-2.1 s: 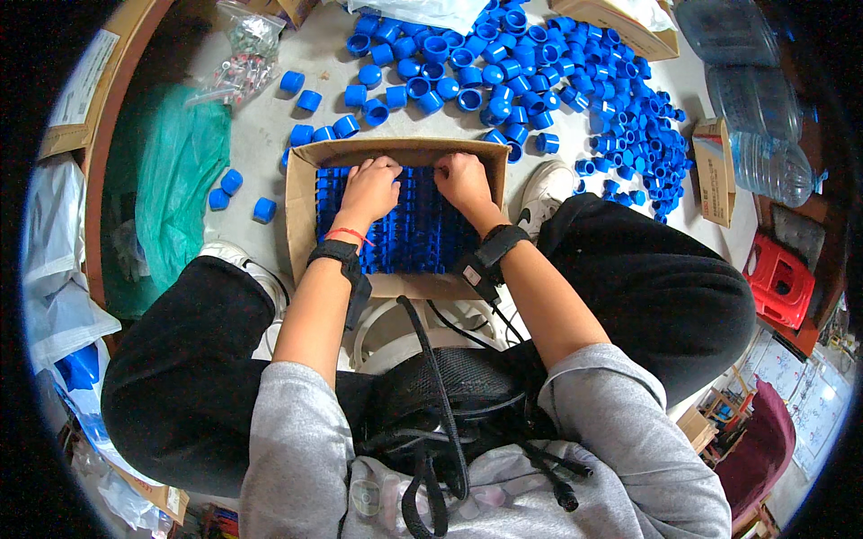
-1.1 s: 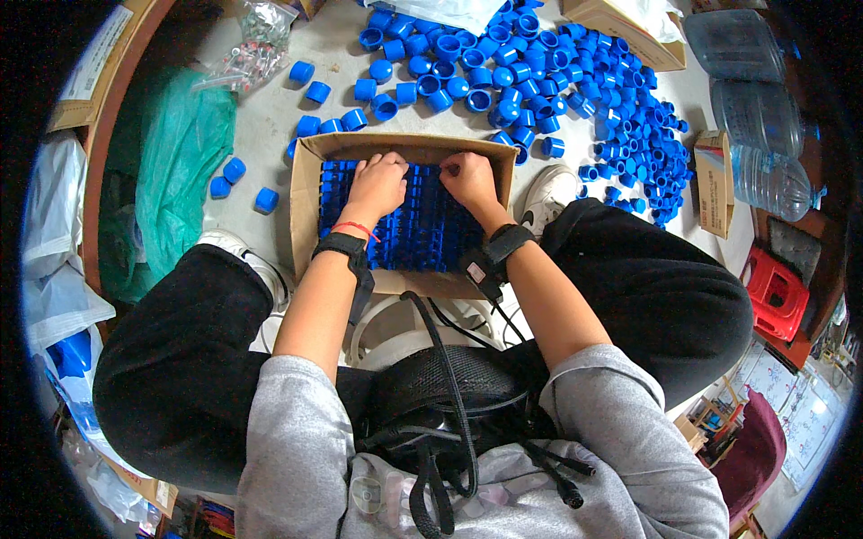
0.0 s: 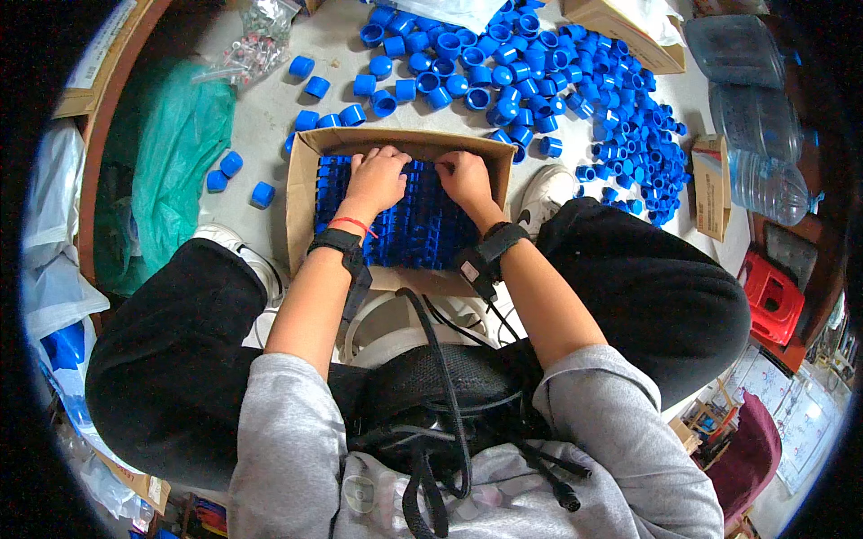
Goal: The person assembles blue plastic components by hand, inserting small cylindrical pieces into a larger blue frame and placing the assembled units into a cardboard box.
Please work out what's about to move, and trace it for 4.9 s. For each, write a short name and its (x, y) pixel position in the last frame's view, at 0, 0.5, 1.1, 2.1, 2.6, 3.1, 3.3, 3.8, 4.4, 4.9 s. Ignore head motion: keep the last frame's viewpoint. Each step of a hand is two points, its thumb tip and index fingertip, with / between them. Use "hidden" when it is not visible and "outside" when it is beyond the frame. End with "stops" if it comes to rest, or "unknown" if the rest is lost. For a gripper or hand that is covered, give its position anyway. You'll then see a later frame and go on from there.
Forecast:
blue plastic pipe clip: hidden hidden hidden (557, 250) (557, 250) (566, 257) (572, 262) (644, 330) (355, 349) (353, 309)
blue plastic pipe clip: hidden hidden hidden (535, 262) (529, 251) (542, 255) (554, 259) (678, 299) (366, 307) (398, 308)
left hand: (402, 173)/(406, 157) (342, 142)/(347, 127) (276, 167)/(282, 164) (267, 201)/(269, 188) (265, 205)/(267, 191) (273, 205)/(273, 192) (263, 182)/(262, 159) (421, 260)/(486, 218) (264, 263)/(371, 241) (264, 262)/(366, 240)
right hand: (440, 164)/(439, 159) (441, 169)/(442, 153) (765, 233)/(764, 207) (536, 269)/(542, 261) (524, 261)/(533, 248) (527, 260)/(542, 241) (583, 259)/(608, 246) (625, 338)/(720, 247) (404, 386)/(359, 256) (454, 305)/(430, 235)

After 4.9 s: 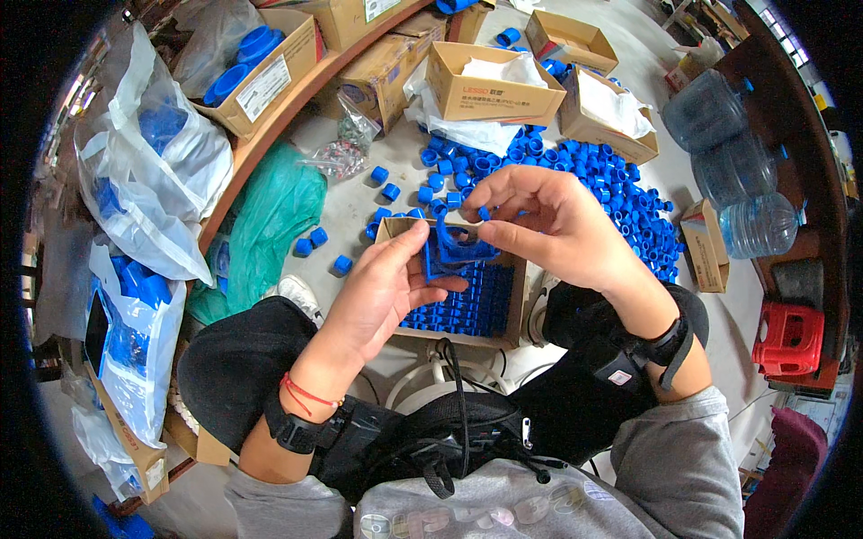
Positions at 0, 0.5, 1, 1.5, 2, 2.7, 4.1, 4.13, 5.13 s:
blue plastic pipe clip: (442, 256) (423, 232) (402, 210) (396, 201) (392, 200) (397, 205) (395, 211) (397, 210) (434, 218)
blue plastic pipe clip: (465, 244) (475, 220) (451, 234) (441, 243) (441, 244) (441, 245) (430, 262) (432, 261) (448, 289)
left hand: (416, 218)/(451, 229) (394, 213)/(434, 217) (371, 195)/(403, 173) (358, 198)/(397, 164) (361, 200)/(389, 163) (373, 208)/(397, 170) (401, 221)/(396, 171) (401, 220)/(395, 169) (424, 236)/(421, 188)
right hand: (487, 229)/(479, 207) (506, 213)/(500, 198) (489, 220)/(481, 214) (476, 235)/(468, 231) (476, 237)/(467, 235) (475, 234)/(468, 233) (462, 251)/(443, 245) (463, 249)/(443, 242) (472, 264)/(471, 243)

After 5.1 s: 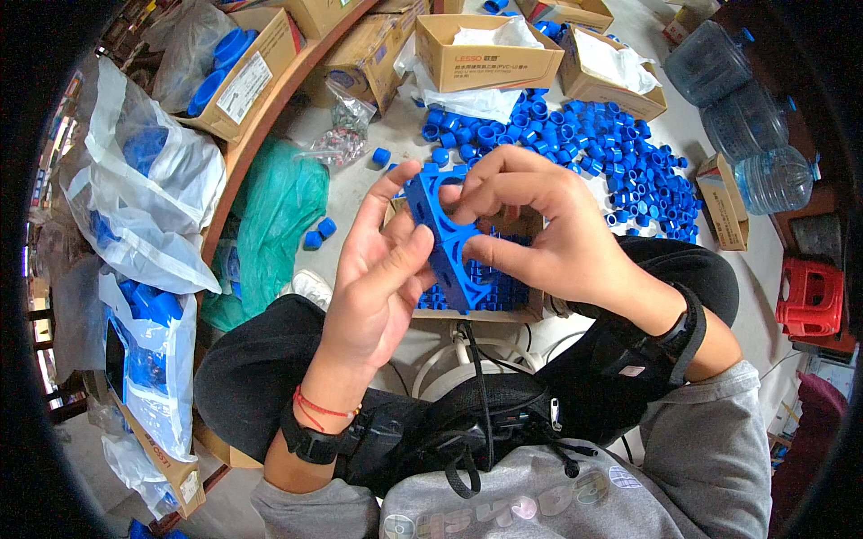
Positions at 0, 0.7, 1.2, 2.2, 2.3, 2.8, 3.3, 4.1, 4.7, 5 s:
blue plastic pipe clip: (433, 197) (444, 193) (444, 195) (440, 191) (435, 192) (442, 188) (474, 195) (492, 220) hidden hidden
blue plastic pipe clip: (457, 272) (465, 256) (469, 251) (463, 246) (462, 246) (461, 238) (464, 226) (489, 224) hidden hidden
left hand: (423, 218)/(416, 165) (445, 227)/(444, 218) (449, 234)/(446, 227) (440, 226)/(440, 213) (435, 223)/(436, 209) (443, 232)/(433, 206) (453, 247)/(438, 213) (423, 210)/(410, 167) (346, 239)/(334, 205) (349, 247)/(338, 205)
right hand: (481, 242)/(477, 219) (491, 227)/(482, 209) (493, 223)/(480, 206) (488, 228)/(482, 203) (489, 216)/(486, 190) (485, 194)/(476, 230) (478, 216)/(484, 240) (504, 214)/(511, 200) (511, 220)/(522, 212) (513, 223)/(520, 217)

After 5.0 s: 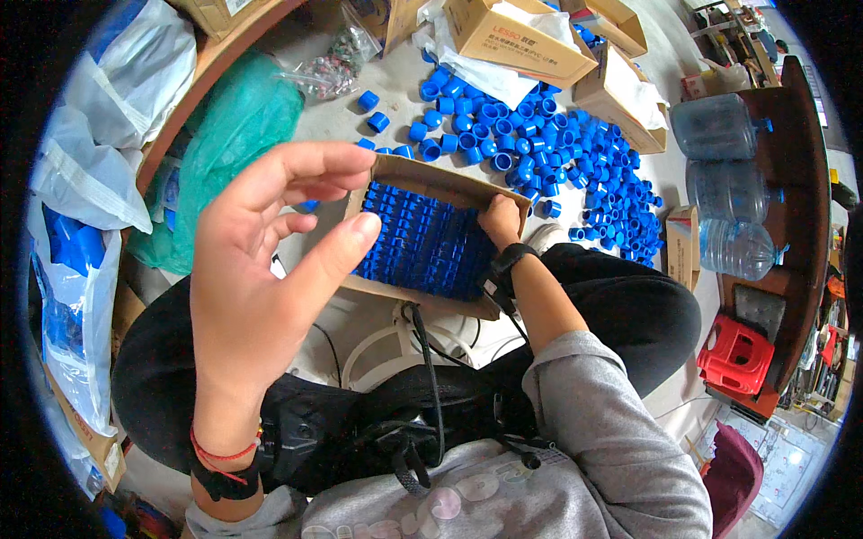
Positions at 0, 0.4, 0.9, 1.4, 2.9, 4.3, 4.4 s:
left hand: (360, 224)/(354, 156) (373, 222)/(361, 162) (383, 213)/(368, 160) (389, 213)/(386, 150) (418, 209)/(411, 156) (464, 199)/(467, 151) (444, 196)/(446, 144)
right hand: (483, 209)/(492, 205) (479, 210)/(487, 208) (477, 214)/(486, 209) (476, 208)/(479, 206) (478, 196)/(480, 199) (629, 473)/(625, 459) outside

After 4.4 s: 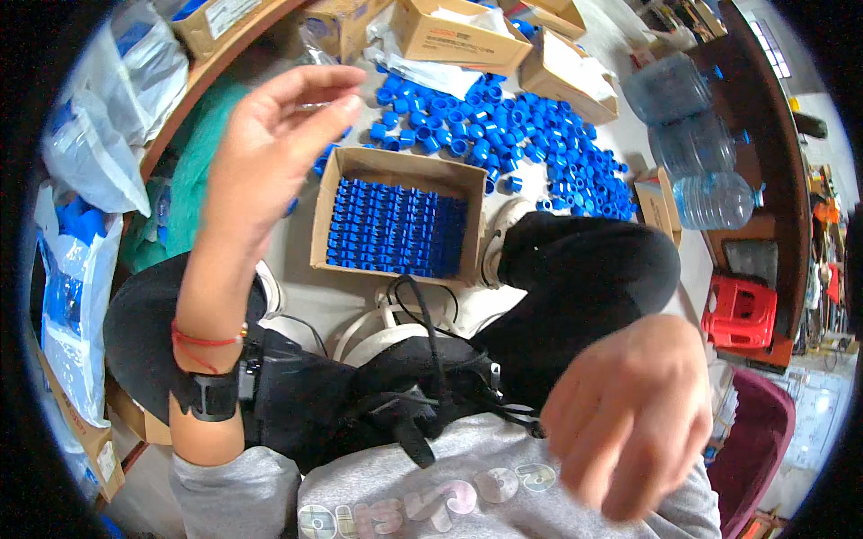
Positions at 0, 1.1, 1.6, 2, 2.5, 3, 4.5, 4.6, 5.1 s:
left hand: (356, 97)/(360, 76) (319, 90)/(323, 66) (317, 99)/(319, 71) (308, 104)/(311, 80) (293, 118)/(294, 93) (297, 118)/(297, 92) (316, 135)/(317, 113) (307, 132)/(310, 111) (259, 146)/(256, 128)
right hand: (651, 501)/(644, 477) outside outside/(623, 527) outside/(623, 525) outside/(642, 503) outside outside outside (673, 324)/(657, 323)

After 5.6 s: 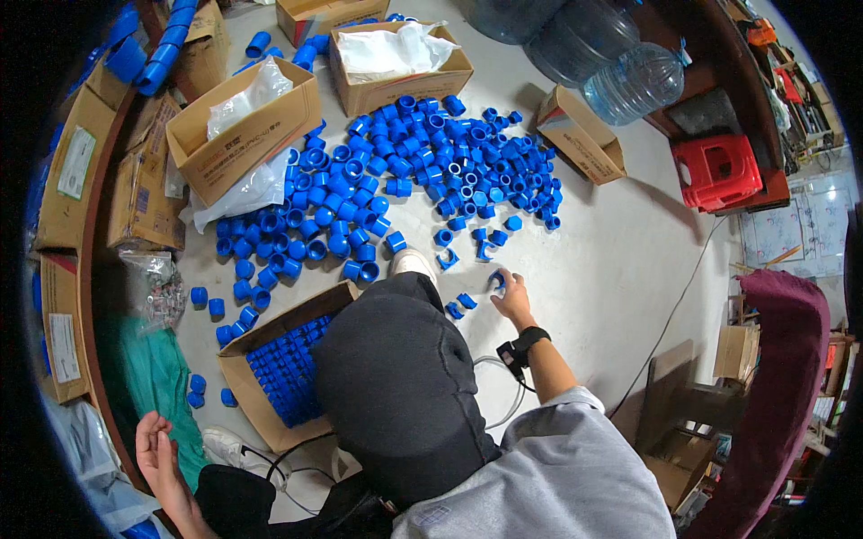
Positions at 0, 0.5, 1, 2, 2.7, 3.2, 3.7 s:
blue plastic pipe clip: (499, 282) (484, 288) (478, 292) (478, 292) (478, 292) (478, 292) hidden
blue plastic pipe clip: (485, 251) (485, 251) (483, 253) hidden (465, 278) stops
blue plastic pipe clip: (446, 259) (446, 259) (446, 259) (442, 270) (452, 283) stops
left hand: (158, 429)/(150, 410) (151, 414)/(143, 393) (150, 409)/(144, 388) (145, 410)/(139, 388) stops
right hand: (492, 294)/(502, 267) (487, 292)/(488, 283) (475, 266)/(476, 254) (452, 274)/(446, 262) (475, 305)/(469, 292) (478, 320)/(485, 308) (465, 289)/(468, 268)

